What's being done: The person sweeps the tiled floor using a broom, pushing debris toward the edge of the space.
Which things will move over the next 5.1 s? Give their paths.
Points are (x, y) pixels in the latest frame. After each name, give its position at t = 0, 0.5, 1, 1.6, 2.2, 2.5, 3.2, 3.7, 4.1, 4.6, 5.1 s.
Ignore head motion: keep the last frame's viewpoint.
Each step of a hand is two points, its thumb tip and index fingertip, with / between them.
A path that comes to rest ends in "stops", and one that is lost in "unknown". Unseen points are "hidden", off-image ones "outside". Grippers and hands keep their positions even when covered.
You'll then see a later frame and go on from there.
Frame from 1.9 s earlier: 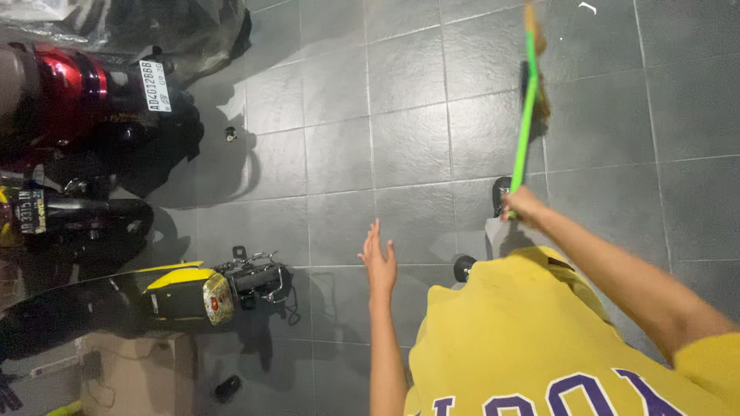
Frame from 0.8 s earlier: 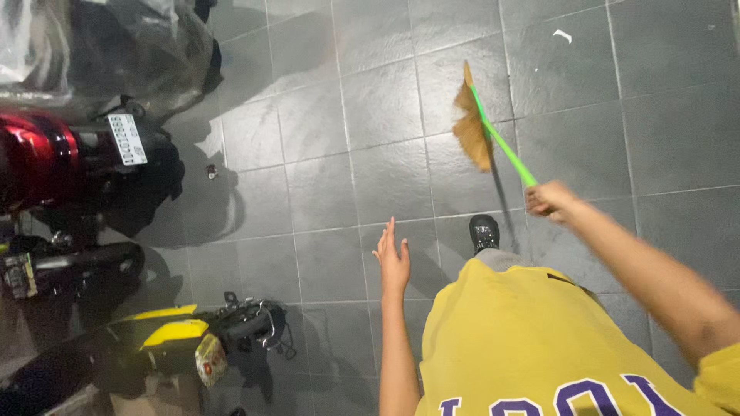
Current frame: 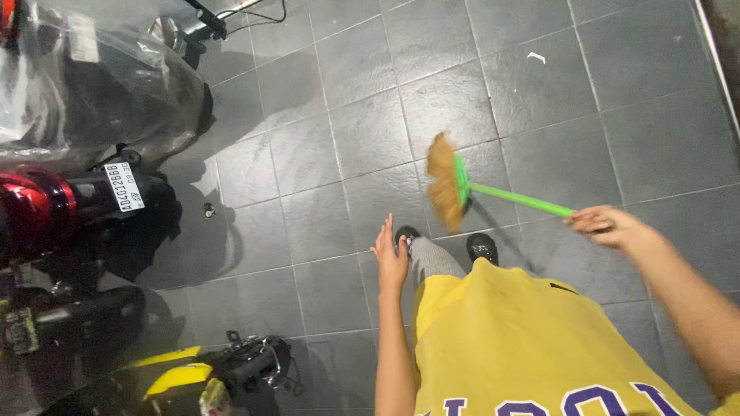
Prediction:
green-handled broom: (486, 191) (460, 139) (386, 195) (466, 113) (347, 185) (436, 158) (351, 138) (444, 113) (501, 80) (429, 116) (531, 79)
left hand: (404, 239)/(389, 216) (389, 209)/(377, 185) (376, 181)/(365, 155) (375, 174)/(365, 150) (376, 181)/(369, 157) (367, 187)/(359, 163) (360, 176)/(349, 152) (358, 155)/(349, 131) (385, 127)/(378, 101) (409, 112)/(405, 85) (413, 103)/(415, 77)
right hand: (570, 212)/(562, 217) (455, 240)/(463, 236) (426, 210)/(427, 214) (461, 191)/(464, 194) (410, 210)/(413, 212) (511, 194)/(501, 198) (403, 188)/(415, 189) (502, 156)/(492, 161) (463, 149)/(462, 150) (473, 149)/(473, 152) (497, 147)/(498, 150)

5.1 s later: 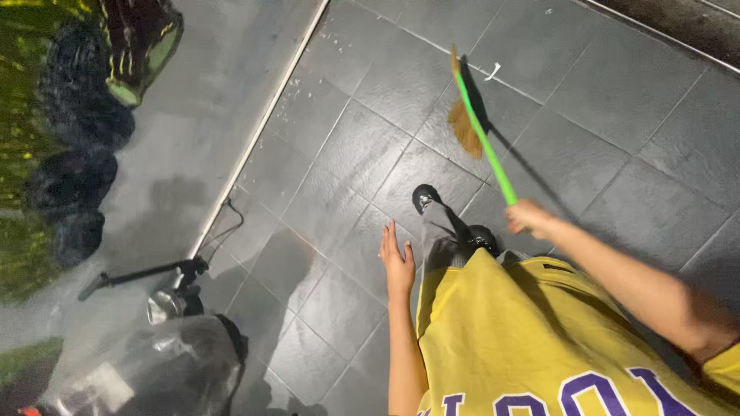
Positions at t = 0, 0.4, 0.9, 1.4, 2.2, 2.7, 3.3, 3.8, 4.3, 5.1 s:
green-handled broom: (482, 139) (387, 183) (497, 125) (439, 109) (583, 59) (572, 25) (593, 82) (624, 43) (444, 236) (638, 141)
left hand: (408, 243)/(392, 222) (395, 207)/(379, 183) (384, 181)/(371, 154) (401, 150)/(392, 120) (419, 140)/(406, 110) (442, 141)/(428, 115) (456, 151)/(443, 124) (468, 178)/(452, 153) (480, 255)/(461, 234) (537, 308)/(514, 287)
right hand: (503, 211)/(506, 214) (453, 227)/(460, 227) (561, 177)/(554, 182) (478, 213)/(483, 213) (654, 106)/(643, 108) (583, 145)/(587, 140) (695, 113)/(677, 120) (608, 145)/(613, 144) (529, 234)/(529, 239) (625, 249)/(630, 250)

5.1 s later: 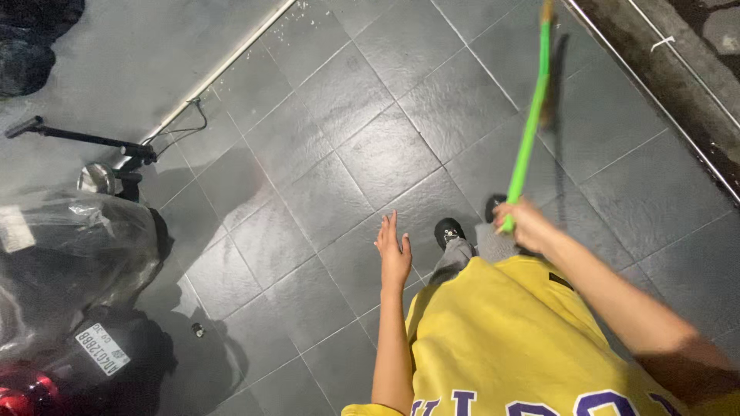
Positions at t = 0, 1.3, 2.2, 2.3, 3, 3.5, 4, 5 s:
green-handled broom: (534, 116) (618, 165) (501, 274) (535, 253) (443, 344) (469, 356) (578, 280) (694, 283)
left hand: (406, 236)/(394, 212) (455, 308)/(440, 283) (433, 363)/(414, 340) (434, 364)/(415, 342) (442, 386)/(423, 364) (467, 406)/(448, 384) outside/(488, 394) outside/(507, 415)
right hand: (496, 211)/(498, 212) (567, 272)/(573, 267) (607, 307)/(592, 310) (615, 296)/(604, 299) (518, 382)/(520, 391) (552, 365)/(545, 372) (599, 360)/(599, 360) (702, 345)/(691, 342)

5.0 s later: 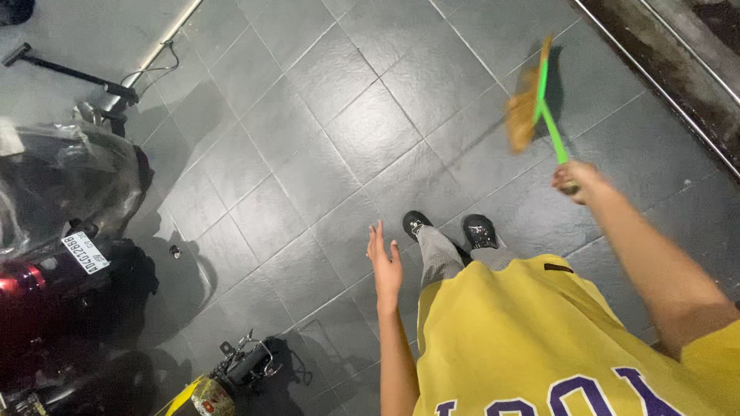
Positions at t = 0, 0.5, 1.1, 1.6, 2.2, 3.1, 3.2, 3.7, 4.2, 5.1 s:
green-handled broom: (548, 119) (430, 171) (510, 170) (436, 170) (368, 318) (392, 253) (383, 283) (491, 234) (520, 199) (628, 184)
left hand: (394, 241)/(379, 221) (401, 242)/(386, 221) (396, 250)/(378, 228) (359, 313)/(333, 301) (353, 336)/(327, 321) (385, 301)/(367, 277) (386, 300)/(369, 277) (396, 302)/(377, 277) (442, 297)/(423, 272) (469, 279)/(454, 250)
right hand: (555, 173)/(550, 176) (495, 226)/(497, 230) (565, 206)/(559, 210) (462, 250)/(469, 250) (419, 310)/(420, 318) (454, 327)/(456, 317) (447, 329)/(449, 329) (558, 271)/(543, 275) (552, 298)/(556, 296) (627, 272)/(630, 273)

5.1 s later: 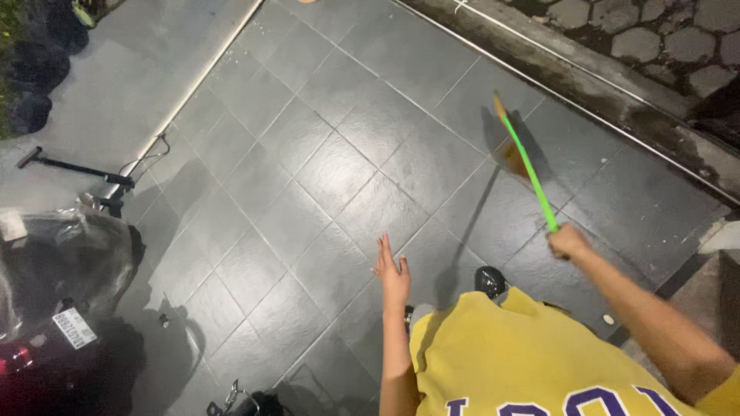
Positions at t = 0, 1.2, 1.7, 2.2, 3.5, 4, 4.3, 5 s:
green-handled broom: (526, 162) (512, 211) (580, 201) (513, 235) (550, 195) (597, 165) (655, 236) (496, 118)
left hand: (403, 258)/(384, 234) (416, 212)/(413, 183) (415, 195)/(416, 167) (391, 193)/(390, 167) (446, 206)/(443, 177) (464, 200)/(460, 173) (455, 201)/(448, 174) (419, 190)/(408, 166)
right hand: (547, 235)/(551, 236) (513, 233)/(509, 234) (556, 292)/(551, 289) (468, 256)/(467, 253) (529, 248)/(530, 249) (618, 267)/(611, 267) (585, 249)/(584, 249) (553, 183)/(550, 185)

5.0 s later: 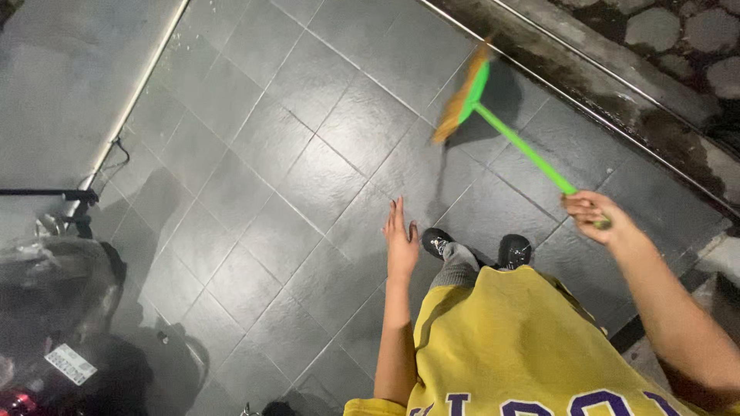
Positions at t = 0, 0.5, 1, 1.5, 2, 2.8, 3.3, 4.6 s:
green-handled broom: (494, 121) (558, 190) (439, 115) (516, 152) (434, 120) (386, 272) (447, 97) (434, 83)
left hand: (414, 224)/(398, 197) (391, 224)/(372, 200) (378, 230)/(358, 209) (377, 231)/(356, 211) (376, 241)/(354, 225) (387, 231)/(360, 219) (388, 227)/(362, 215) (399, 238)/(370, 235)
right hand: (564, 197)/(560, 199) (526, 213)/(531, 213) (505, 150)/(504, 152) (502, 201)/(506, 202) (479, 150)/(478, 155) (442, 244)/(446, 238) (502, 108)/(498, 108) (484, 92)/(485, 99)

